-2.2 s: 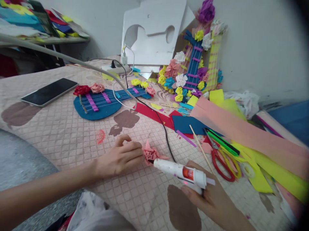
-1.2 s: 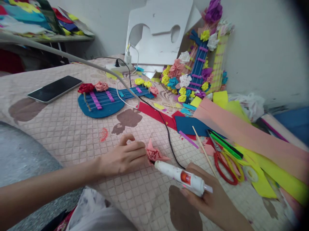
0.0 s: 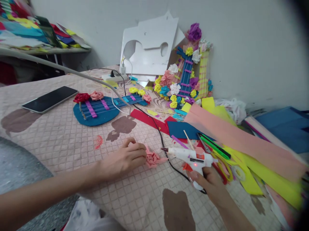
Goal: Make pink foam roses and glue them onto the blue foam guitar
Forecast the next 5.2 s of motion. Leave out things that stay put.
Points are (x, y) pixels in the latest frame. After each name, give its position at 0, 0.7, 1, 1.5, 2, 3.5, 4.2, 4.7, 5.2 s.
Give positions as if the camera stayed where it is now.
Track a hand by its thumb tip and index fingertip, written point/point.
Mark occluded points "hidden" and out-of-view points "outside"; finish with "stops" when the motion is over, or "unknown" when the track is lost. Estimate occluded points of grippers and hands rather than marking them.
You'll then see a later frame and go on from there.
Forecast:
white hot glue gun: (192, 158) (194, 158) (195, 156) (196, 153) (196, 156) (193, 161) (177, 112) (168, 107) (168, 126)
pink foam rose: (153, 159) (154, 159) (155, 159) (153, 157) (154, 157) (148, 142) (136, 127) stops
left hand: (144, 161)/(144, 165) (149, 162)/(151, 164) (150, 163)/(150, 164) (152, 163)/(155, 158) (150, 162)/(153, 160) (143, 146)/(148, 147) (133, 131)/(135, 131) (133, 132)/(137, 132) (131, 131)/(137, 132)
right hand: (189, 170)/(196, 181) (190, 169)/(195, 179) (191, 169)/(196, 178) (192, 167)/(196, 176) (192, 169)/(194, 177) (187, 170)/(183, 165) (174, 119)/(175, 124) (166, 114)/(168, 119) (166, 137)/(166, 140)

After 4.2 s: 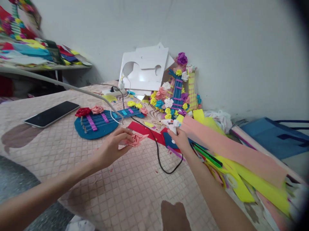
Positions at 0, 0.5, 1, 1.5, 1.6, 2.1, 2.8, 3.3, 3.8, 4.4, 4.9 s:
white hot glue gun: (171, 124) (164, 120) (164, 138) (165, 142) (165, 144) (171, 152) (163, 112) (159, 115) stops
pink foam rose: (135, 139) (138, 140) (137, 138) (137, 138) (137, 138) (133, 135) (134, 145) (134, 145) (132, 145) (135, 141) (152, 152)
left hand: (133, 144)/(135, 143) (133, 144)/(136, 144) (131, 143)/(136, 144) (132, 143)/(138, 144) (132, 143)/(138, 143) (129, 140)/(133, 139) (128, 148)/(132, 148) (128, 150)/(132, 150) (126, 150)/(130, 149) (129, 145)/(133, 146) (147, 154)/(153, 147)
right hand: (169, 131)/(171, 136) (162, 126)/(164, 131) (162, 148)/(163, 151) (163, 152)/(162, 153) (164, 154)/(163, 155) (171, 163)/(171, 166) (160, 118)/(160, 118) (159, 121)/(160, 120) (147, 120)/(144, 119) (148, 126)/(144, 124) (178, 162)/(174, 160)

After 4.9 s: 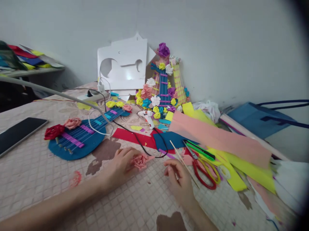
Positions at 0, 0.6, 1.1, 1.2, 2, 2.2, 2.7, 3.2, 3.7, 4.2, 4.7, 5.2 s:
left hand: (136, 165)/(142, 157) (136, 168)/(142, 158) (138, 172)/(145, 163) (137, 171)/(144, 161) (138, 165)/(143, 154) (137, 165)/(142, 153) (140, 168)/(143, 153) (141, 172)/(145, 157) (142, 172)/(145, 160) (141, 172)/(146, 161) (144, 174)/(146, 161) (142, 171)/(144, 158)
right hand: (170, 169)/(165, 167) (163, 182)/(155, 177) (161, 181)/(153, 176) (161, 182)/(153, 178) (160, 181)/(154, 179) (160, 182)/(154, 179) (155, 186)/(145, 177) (153, 185)/(142, 176) (153, 185)/(142, 176) (152, 185)/(141, 175) (154, 184)/(145, 178) (156, 185)/(148, 182)

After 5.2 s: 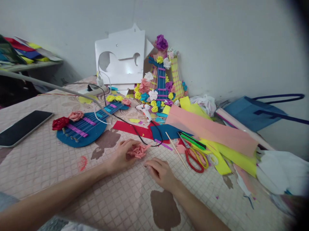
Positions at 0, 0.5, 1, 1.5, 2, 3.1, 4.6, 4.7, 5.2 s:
pink foam rose: (140, 151) (139, 152) (139, 152) (139, 152) (141, 158) (140, 156) (141, 159) stops
thin wooden stick: (177, 151) (177, 151) (177, 151) (177, 151) (177, 151) (174, 146) (154, 148) stops
left hand: (139, 156)/(141, 146) (137, 158)/(140, 147) (138, 157)/(140, 147) (137, 157)/(140, 146) (140, 162)/(143, 151) (141, 160)/(142, 147) (141, 164)/(144, 150) stops
right hand: (151, 167)/(144, 165) (151, 168)/(145, 166) (151, 167)/(145, 166) (160, 158)/(154, 154) (155, 164)/(148, 160) (166, 154)/(160, 149) (155, 155)/(152, 154) (155, 155)/(153, 156) (155, 157)/(153, 157)

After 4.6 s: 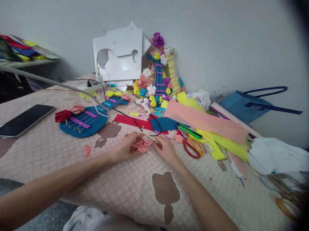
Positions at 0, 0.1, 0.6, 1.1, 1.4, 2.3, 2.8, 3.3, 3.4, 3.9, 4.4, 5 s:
pink foam rose: (142, 146) (142, 146) (142, 146) (139, 144) (139, 144) (139, 142) stops
thin wooden stick: (154, 139) (153, 139) (154, 141) (152, 143) (150, 144) (149, 146) stops
left hand: (142, 151)/(145, 138) (142, 151)/(145, 138) (140, 151)/(143, 139) (124, 140)/(135, 130) (131, 143)/(131, 132) (124, 142)/(132, 131) (129, 146)/(133, 134) (136, 148)/(137, 134) (136, 147)/(137, 134) (137, 148)/(138, 134) (135, 145)/(138, 134) (138, 147)/(140, 134)
right hand: (155, 144)/(152, 143) (155, 144)/(153, 144) (155, 145)/(153, 146) (154, 149)/(152, 150) (155, 149)/(151, 149) (152, 151)/(149, 149) (153, 147)/(149, 148) (153, 146)/(148, 145) (153, 147)/(148, 146) stops

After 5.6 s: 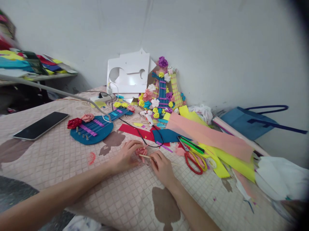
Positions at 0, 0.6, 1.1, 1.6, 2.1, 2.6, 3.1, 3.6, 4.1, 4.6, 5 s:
thin wooden stick: (149, 157) (147, 159) (147, 160) (148, 161) (147, 162) (148, 161) (146, 160) (145, 160) stops
left hand: (140, 162)/(145, 148) (140, 159)/(145, 150) (139, 157)/(144, 150) (137, 157)/(141, 146) (135, 154)/(142, 148) (128, 144)/(132, 144) (136, 165)/(138, 159) (138, 161)/(139, 160) (137, 160)/(140, 159) stops
right hand: (152, 160)/(148, 160) (152, 161)/(147, 160) (151, 163)/(146, 162) (152, 162)/(147, 162) (152, 163)/(147, 163) (151, 163)/(147, 163) (150, 162)/(145, 162) (149, 162)/(144, 161) (149, 162)/(144, 161) (148, 163)/(142, 162) (147, 163)/(141, 161)

